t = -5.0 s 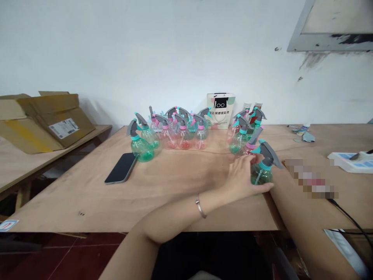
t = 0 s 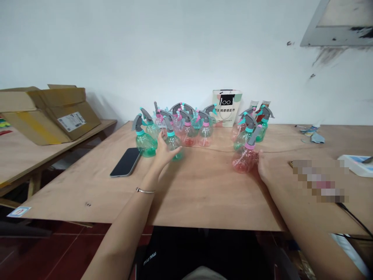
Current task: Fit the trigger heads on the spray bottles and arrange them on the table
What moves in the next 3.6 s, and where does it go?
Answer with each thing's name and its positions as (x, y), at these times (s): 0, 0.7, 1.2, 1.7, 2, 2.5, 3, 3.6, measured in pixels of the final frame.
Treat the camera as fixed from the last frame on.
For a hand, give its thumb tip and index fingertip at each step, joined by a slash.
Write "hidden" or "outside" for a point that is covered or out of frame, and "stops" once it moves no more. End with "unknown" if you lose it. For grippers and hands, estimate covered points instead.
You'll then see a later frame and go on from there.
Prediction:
green spray bottle with grey and teal trigger: (173, 145) (165, 143) stops
pink spray bottle with grey and pink trigger: (245, 158) (245, 158) (245, 158) (239, 163) (226, 168) (208, 168) (216, 175) (213, 174)
left hand: (181, 147)/(164, 130) (172, 146)/(158, 135) (198, 140)/(192, 132) (258, 158)/(256, 140) (236, 159)/(240, 149) (205, 154)/(213, 139) (215, 160)/(218, 154) (209, 158)/(213, 150)

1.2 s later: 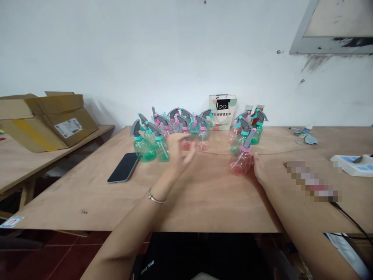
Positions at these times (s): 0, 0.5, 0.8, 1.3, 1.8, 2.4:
pink spray bottle with grey and pink trigger: (242, 160) (237, 166) (223, 171) (206, 171) (214, 179) (211, 178)
left hand: (195, 144)/(190, 137) (254, 160)/(252, 143) (233, 162)/(236, 152) (203, 158)/(210, 143) (212, 163)/(216, 157) (207, 162)/(211, 154)

